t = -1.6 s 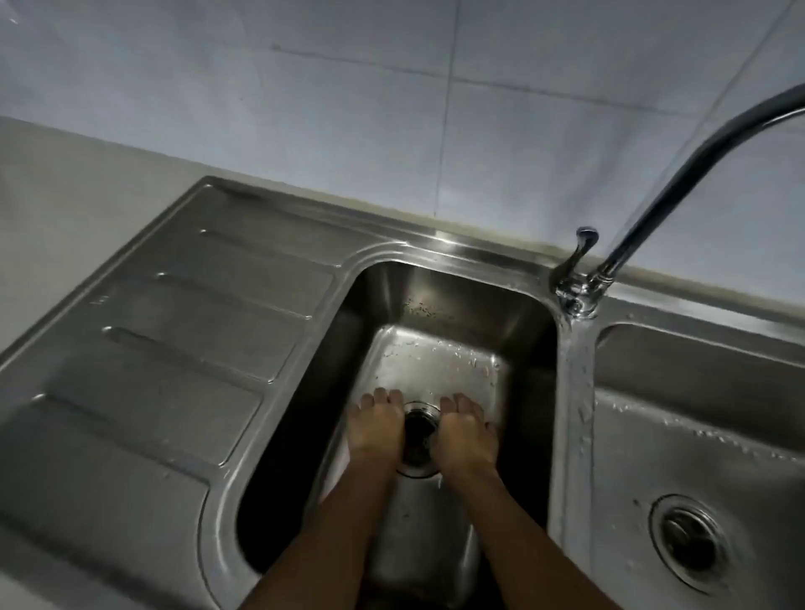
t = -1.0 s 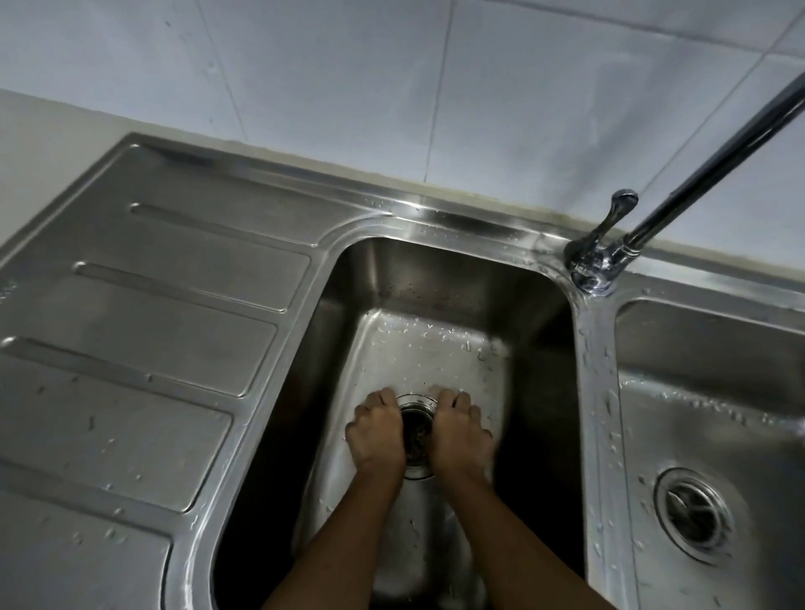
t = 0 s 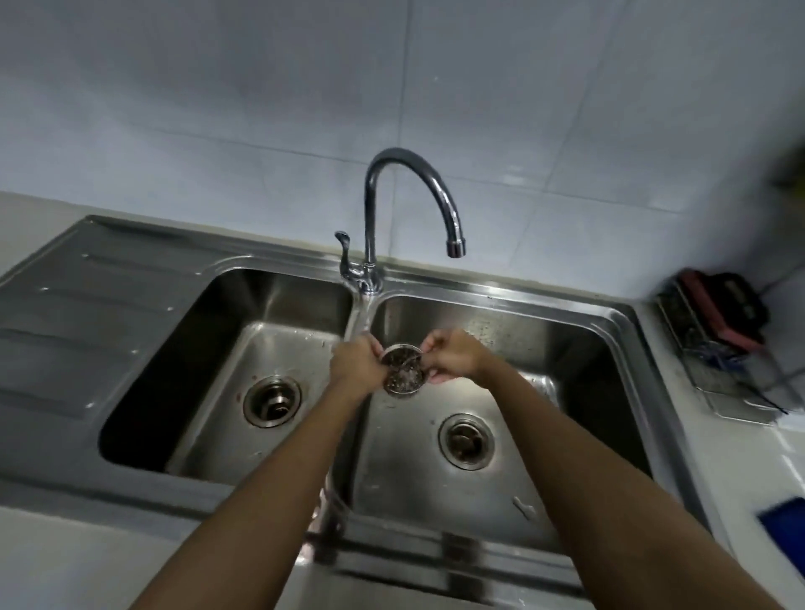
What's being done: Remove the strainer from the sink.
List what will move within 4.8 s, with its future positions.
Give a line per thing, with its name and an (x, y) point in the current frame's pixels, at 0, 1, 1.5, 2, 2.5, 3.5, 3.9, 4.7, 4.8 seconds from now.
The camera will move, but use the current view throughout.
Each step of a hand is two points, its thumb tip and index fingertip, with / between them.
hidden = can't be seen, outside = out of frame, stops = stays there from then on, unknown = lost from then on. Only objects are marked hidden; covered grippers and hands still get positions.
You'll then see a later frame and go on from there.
round metal sink strainer: (402, 370) (440, 501) (447, 504) stops
round metal sink strainer: (465, 441) (465, 441) (467, 441) (470, 439) (499, 495) (505, 514) (500, 517) stops
left hand: (384, 367)/(385, 358) (423, 472)/(413, 469) (459, 434)/(445, 412) (462, 435)/(450, 409) (493, 478)/(487, 470) (492, 498)/(488, 491) (536, 449)/(541, 416) (755, 498)/(741, 443) (756, 497)/(735, 441)
right hand: (424, 365)/(423, 356) (480, 481)/(473, 489) (477, 436)/(496, 419) (485, 430)/(497, 412) (508, 490)/(519, 487) (540, 502)/(535, 497) (620, 461)/(623, 423) outside outside

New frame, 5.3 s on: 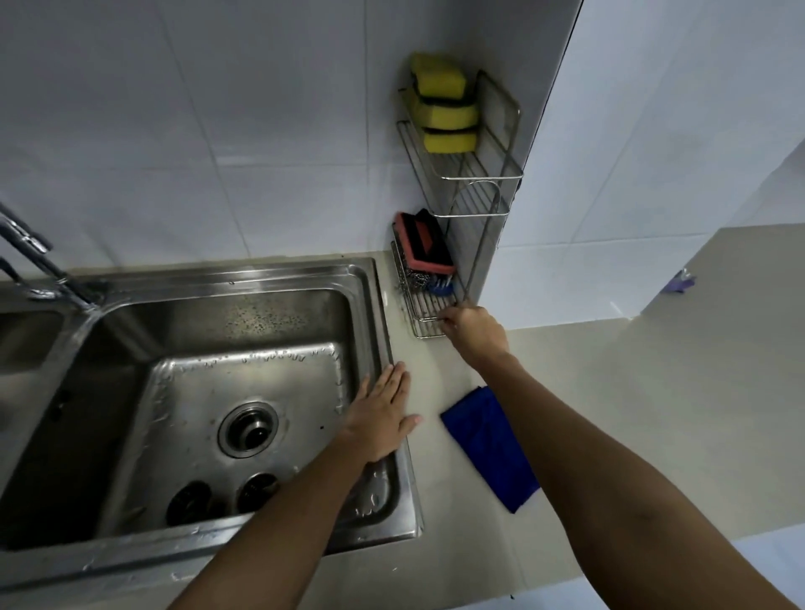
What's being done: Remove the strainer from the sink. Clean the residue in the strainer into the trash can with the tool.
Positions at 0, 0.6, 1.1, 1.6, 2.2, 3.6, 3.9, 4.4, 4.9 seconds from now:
round metal sink strainer: (189, 504) (189, 504) (189, 504) (185, 508) (176, 470) outside outside outside outside
thin red stick tool: (436, 318) (364, 276) (284, 421) (247, 464) (261, 435) outside outside outside outside
left hand: (420, 410)/(407, 365) (330, 408)/(320, 373) (173, 481)/(186, 461) (179, 481)/(191, 474) (164, 465)/(172, 458) outside outside outside outside
right hand: (440, 319)/(439, 318) (363, 279)/(362, 279) (273, 415)/(273, 415) (253, 437)/(237, 451) (246, 425)/(235, 434) outside outside outside outside

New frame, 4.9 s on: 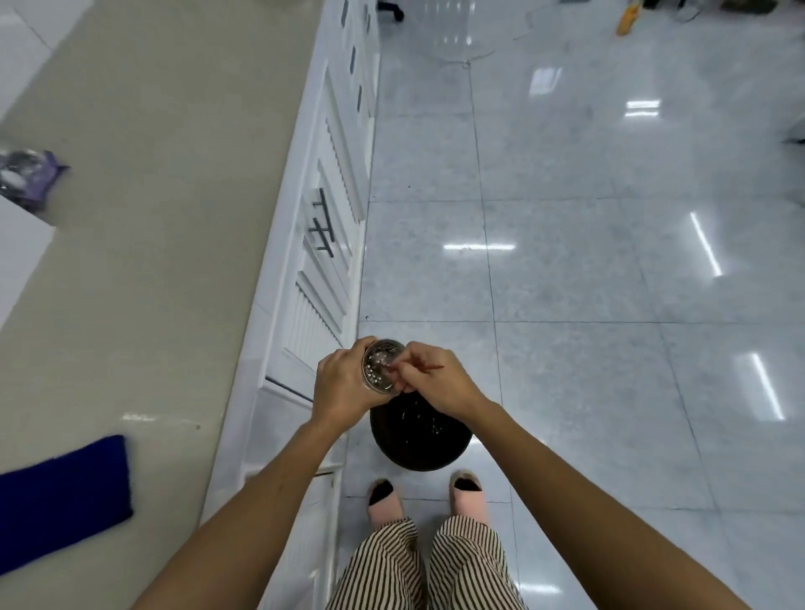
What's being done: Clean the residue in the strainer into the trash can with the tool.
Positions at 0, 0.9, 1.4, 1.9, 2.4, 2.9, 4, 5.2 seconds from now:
round metal sink strainer: (385, 366) (392, 353) (394, 353) (398, 358) (386, 346) (383, 349) (408, 349) (388, 330)
thin red stick tool: (413, 369) (424, 343) (422, 346) (415, 331) (412, 326) (434, 308) (428, 331) (417, 315)
left hand: (407, 386)/(377, 343) (412, 369)/(380, 334) (412, 368)/(384, 331) (419, 368)/(382, 336) (407, 360)/(365, 326) (398, 369)/(365, 327) (431, 365)/(391, 327) (411, 349)/(366, 302)
right hand: (402, 364)/(392, 368) (414, 350)/(404, 355) (414, 351)/(408, 360) (405, 338)/(397, 348) (401, 332)/(391, 340) (426, 304)/(420, 319) (417, 335)/(411, 350) (400, 317)/(395, 327)

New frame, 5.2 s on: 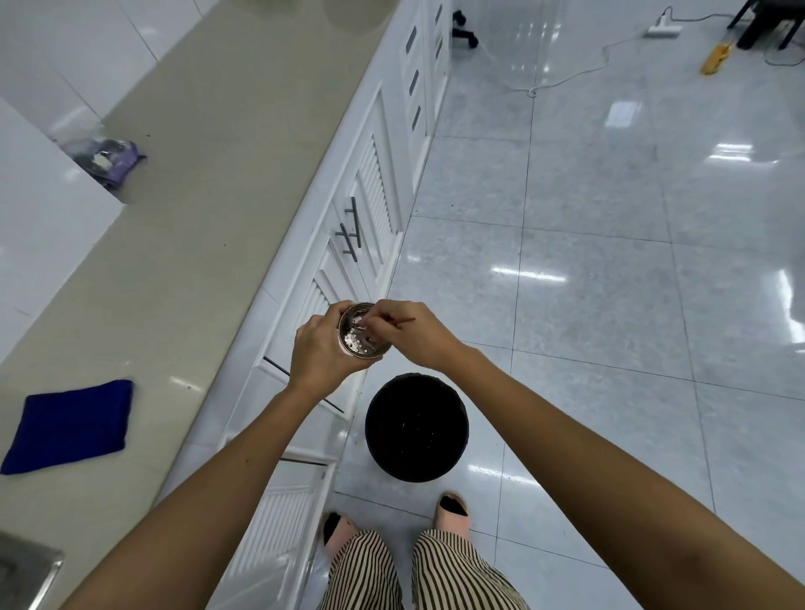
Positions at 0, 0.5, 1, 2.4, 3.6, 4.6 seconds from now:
round metal sink strainer: (362, 331) (358, 328) (358, 318) (376, 335) (372, 303) (375, 308)
thin red stick tool: (389, 322) (387, 319) (387, 318) (406, 321) (408, 308) (407, 307)
left hand: (383, 353)/(350, 303) (378, 351)/(348, 303) (383, 340)/(343, 296) (393, 357)/(365, 310) (397, 322)/(356, 280) (398, 328)/(356, 286)
right hand: (372, 320)/(366, 329) (374, 318)/(366, 324) (384, 316)/(368, 325) (388, 320)/(385, 331) (393, 305)/(387, 317) (398, 303)/(390, 311)

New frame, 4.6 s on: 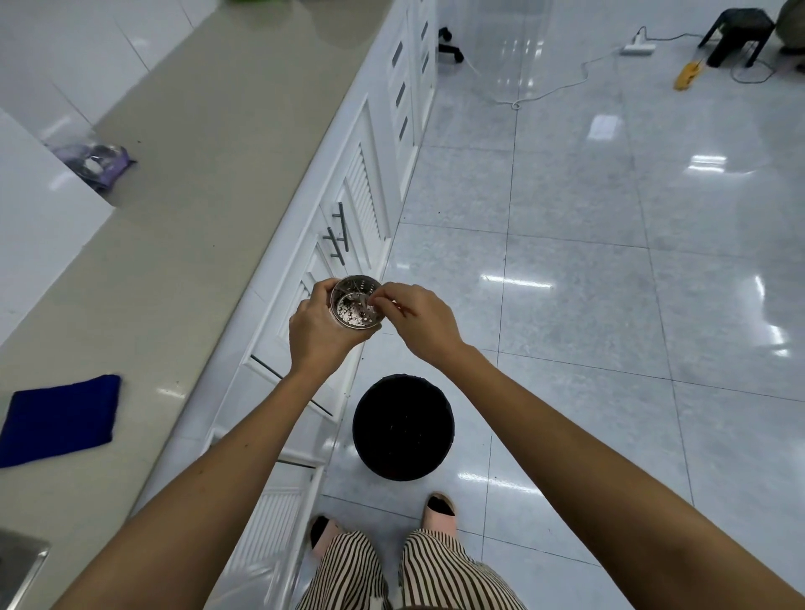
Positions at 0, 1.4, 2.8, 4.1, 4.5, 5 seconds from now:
round metal sink strainer: (357, 302) (369, 313) (380, 306) (368, 318) (363, 307) (360, 305)
thin red stick tool: (387, 301) (401, 304) (402, 291) (397, 310) (395, 297) (394, 302)
left hand: (380, 321)/(340, 282) (387, 331)/(355, 292) (399, 325)/(365, 284) (390, 336)/(356, 295) (386, 326)/(347, 282) (384, 323)/(346, 281)
right hand: (379, 297)/(371, 304) (391, 303)/(389, 320) (389, 287)/(381, 302) (386, 310)/(380, 328) (377, 297)/(366, 313) (373, 303)/(362, 318)

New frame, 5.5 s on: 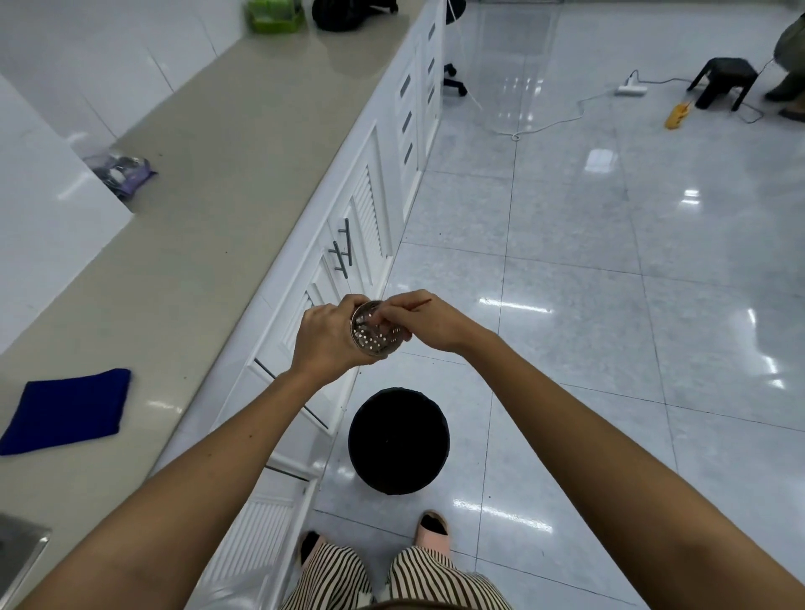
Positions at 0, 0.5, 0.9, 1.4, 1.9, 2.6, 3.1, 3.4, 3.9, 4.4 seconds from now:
round metal sink strainer: (375, 328) (359, 321) (332, 319) outside outside outside outside outside outside outside
thin red stick tool: (405, 311) (425, 274) (363, 305) (38, 382) outside outside outside outside outside outside
left hand: (390, 349)/(364, 303) (380, 343)/(341, 303) (360, 340)/(319, 295) outside outside outside outside outside outside outside
right hand: (383, 311)/(375, 327) (427, 279)/(415, 288) (358, 310)/(359, 314) (27, 419)/(42, 423) outside outside outside outside outside outside

